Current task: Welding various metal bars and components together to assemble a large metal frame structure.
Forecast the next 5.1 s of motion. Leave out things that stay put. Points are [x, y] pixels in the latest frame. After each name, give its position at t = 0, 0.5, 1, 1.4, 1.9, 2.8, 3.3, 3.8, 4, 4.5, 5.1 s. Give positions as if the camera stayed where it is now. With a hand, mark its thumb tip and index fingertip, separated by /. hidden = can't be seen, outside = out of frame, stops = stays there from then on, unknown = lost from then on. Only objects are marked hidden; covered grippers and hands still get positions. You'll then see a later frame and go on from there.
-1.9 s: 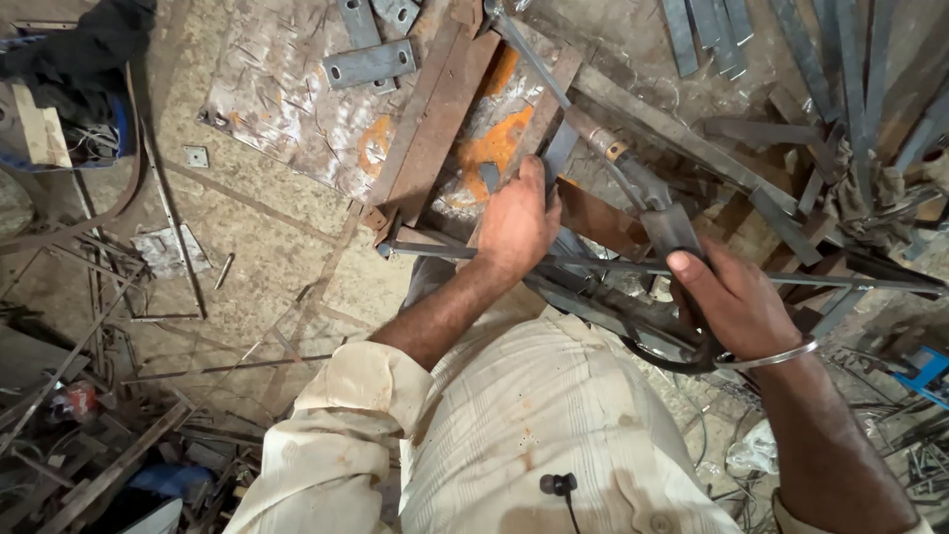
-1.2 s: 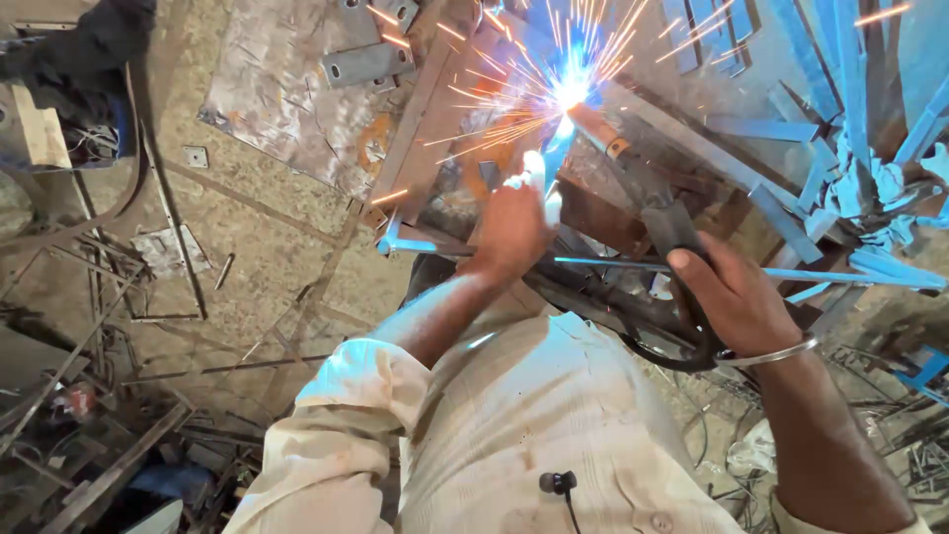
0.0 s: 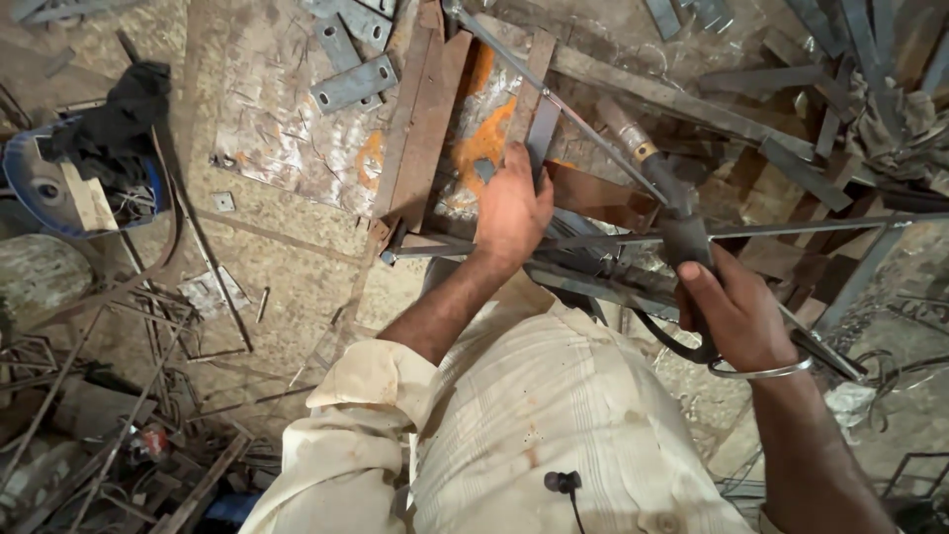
MIG welding torch: [678, 208] [646, 206] [644, 205] [645, 207] [695, 209] [682, 229] [680, 238] [666, 251] [666, 255] [656, 265] [638, 281]
grey flat steel bar: [537, 151] [538, 149] [541, 147] [544, 156] [542, 146] [537, 141] [514, 137] [498, 160] [498, 160] [507, 161] [498, 162]
left hand: [544, 170]/[518, 150] [548, 170]/[524, 156] [551, 173]/[527, 158] [556, 180]/[532, 141] [548, 167]/[527, 153] [545, 163]/[519, 141] [526, 161]/[497, 159] [466, 232]/[460, 222] [452, 220]/[446, 208] [487, 227]/[487, 215] [483, 214]/[480, 213]
right hand: [687, 264]/[679, 274] [656, 257]/[664, 277] [653, 253]/[661, 278] [652, 257]/[653, 272] [692, 260]/[677, 269] [683, 278]/[674, 291] [682, 288]/[673, 295] [668, 300]/[655, 314] [667, 305]/[651, 302] [657, 316]/[649, 313] [649, 330]/[651, 320]

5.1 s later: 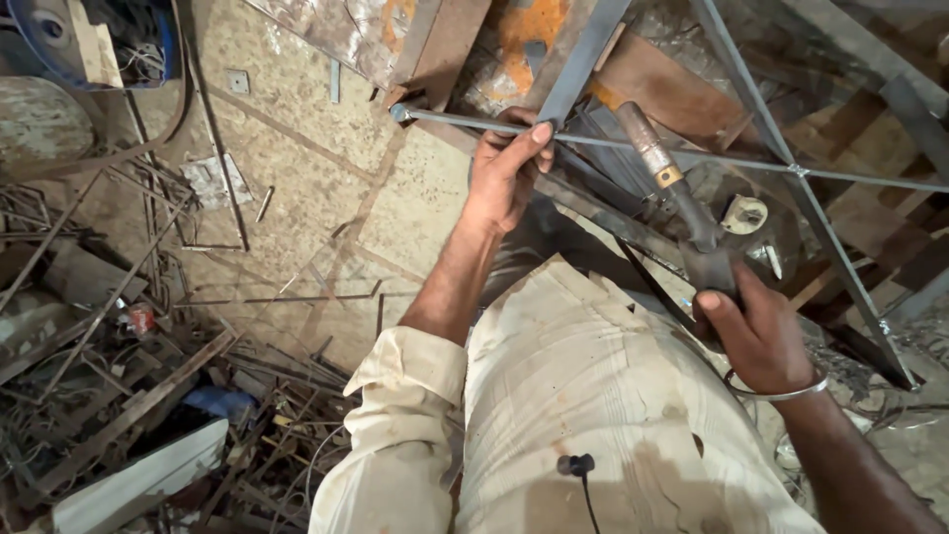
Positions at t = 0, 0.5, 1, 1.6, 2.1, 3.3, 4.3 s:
MIG welding torch: [703, 237] [705, 235] [714, 227] [724, 224] [725, 228] [714, 225] [709, 216]
left hand: [542, 129]/[539, 128] [545, 125]/[541, 125] [538, 150]/[540, 147] [528, 182]/[543, 115] [536, 186]/[546, 123] [555, 156]/[540, 105] [606, 19]/[599, 15]
right hand: [706, 292]/[706, 284] [710, 290]/[704, 284] [718, 286]/[711, 283] [725, 280]/[719, 277] [728, 288]/[720, 290] [722, 284]/[713, 282] [710, 273]/[716, 269]

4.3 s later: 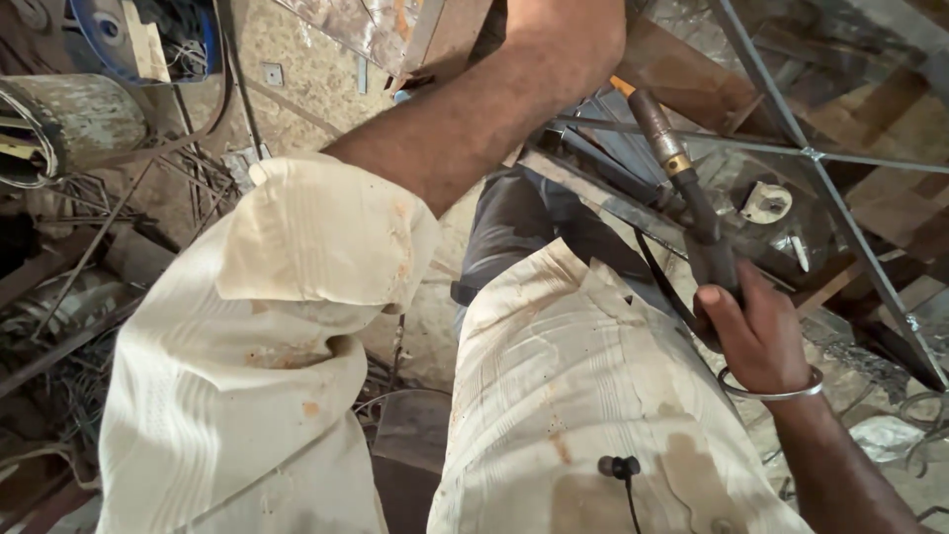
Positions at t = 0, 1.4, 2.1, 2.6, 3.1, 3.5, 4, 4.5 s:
MIG welding torch: [704, 228] [643, 229] [675, 225] [693, 227] [717, 216] [704, 234] [668, 223] [669, 222]
left hand: [600, 32]/[595, 29] [602, 44]/[598, 30] [601, 48]/[599, 29] [614, 29]/[585, 21] [490, 161]/[519, 96] [508, 170]/[523, 111] [503, 216]/[507, 172] [429, 262]/[419, 244]
right hand: [703, 285]/[712, 282] [661, 283]/[677, 268] [689, 288]/[705, 279] [711, 289]/[724, 296] [729, 280]/[737, 286] [717, 296]/[723, 292] [691, 285]/[704, 246] [689, 284]/[698, 257]

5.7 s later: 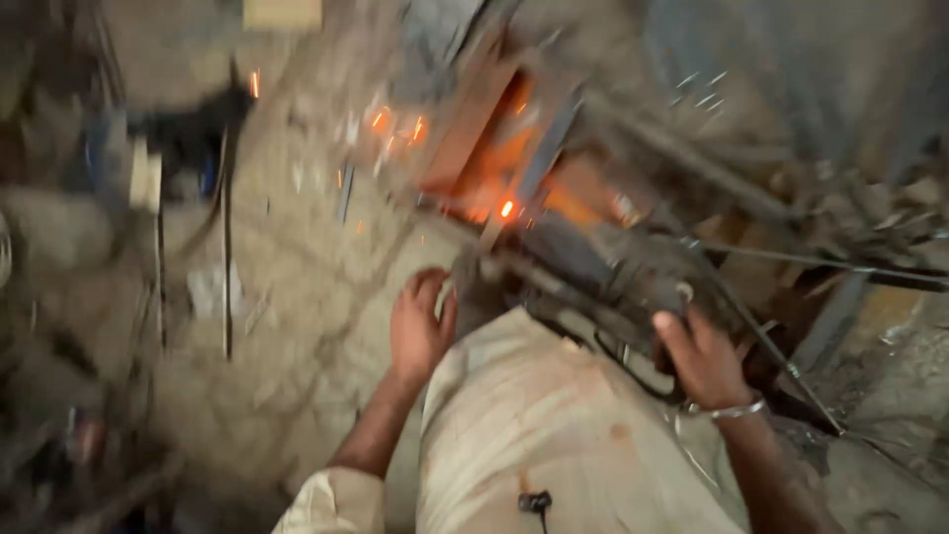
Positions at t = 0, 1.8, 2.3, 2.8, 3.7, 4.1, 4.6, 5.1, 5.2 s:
MIG welding torch: [663, 289] [769, 165] [731, 178] [685, 230] [683, 257] stops
right hand: [663, 320]/[663, 320] [771, 211]/[759, 184] [732, 226]/[752, 204] [708, 260]/[717, 242] [714, 311]/[714, 328] [711, 304]/[709, 320] stops

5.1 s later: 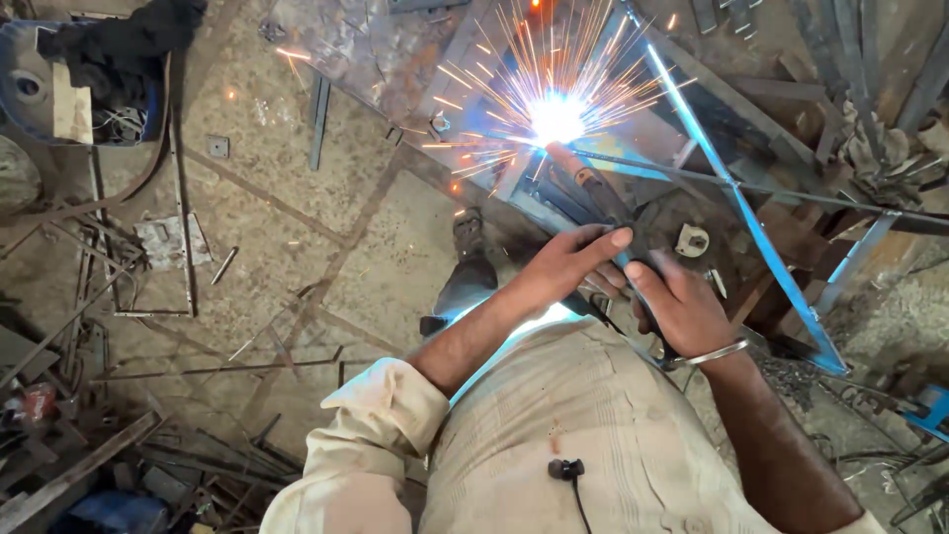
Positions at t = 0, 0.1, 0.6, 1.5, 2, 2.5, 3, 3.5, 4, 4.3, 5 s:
MIG welding torch: [611, 212] [611, 211] [611, 210] [612, 214] [612, 203] [599, 178] [614, 172] [642, 198] [616, 218] [601, 216] [597, 215]
left hand: [619, 234]/[628, 245] [620, 234]/[629, 244] [621, 233]/[628, 243] [619, 236]/[625, 243] [617, 225]/[622, 240] [608, 198]/[617, 206] [612, 185]/[617, 201] [628, 211]/[631, 221] [586, 224]/[568, 200] [587, 231]/[571, 208] [593, 237]/[594, 226]
right hand: [633, 267]/[641, 281] [634, 267]/[642, 283] [635, 266]/[638, 277] [632, 270]/[631, 276] [630, 258]/[629, 270] [611, 232]/[615, 215] [613, 237]/[618, 204] [640, 250]/[651, 254] [634, 278]/[645, 279] [633, 281]/[635, 295] [620, 272]/[627, 293]

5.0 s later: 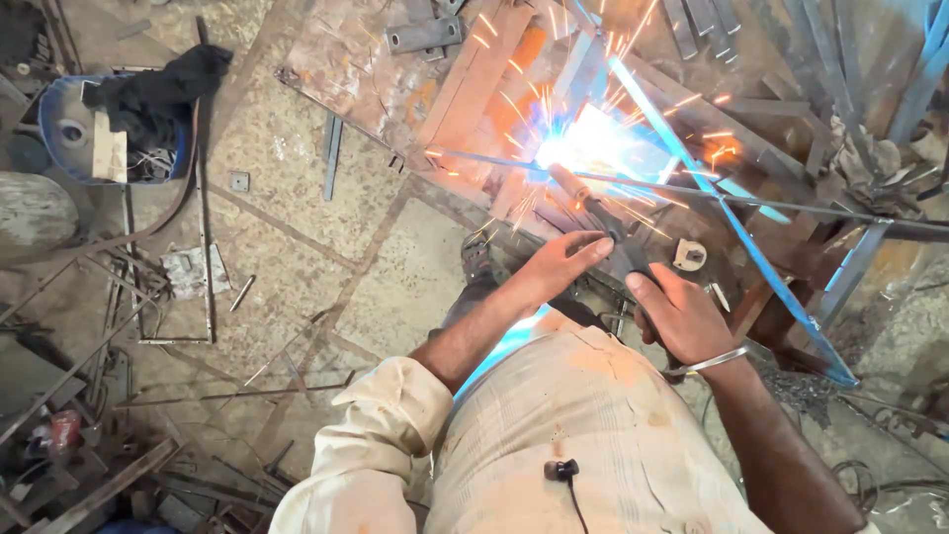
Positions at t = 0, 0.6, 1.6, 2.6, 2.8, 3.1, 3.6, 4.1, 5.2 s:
MIG welding torch: [608, 227] [666, 217] [689, 106] [684, 110] [684, 111] [677, 109] stops
left hand: [605, 247]/[606, 239] [643, 248]/[632, 220] [689, 171]/[656, 153] [689, 166]/[656, 140] [689, 171]/[653, 146] stops
right hand: [632, 278]/[640, 300] [667, 246]/[657, 238] [696, 142]/[682, 180] [689, 142]/[673, 177] [693, 145]/[679, 176] [691, 144]/[678, 180] [688, 144]/[674, 176] stops

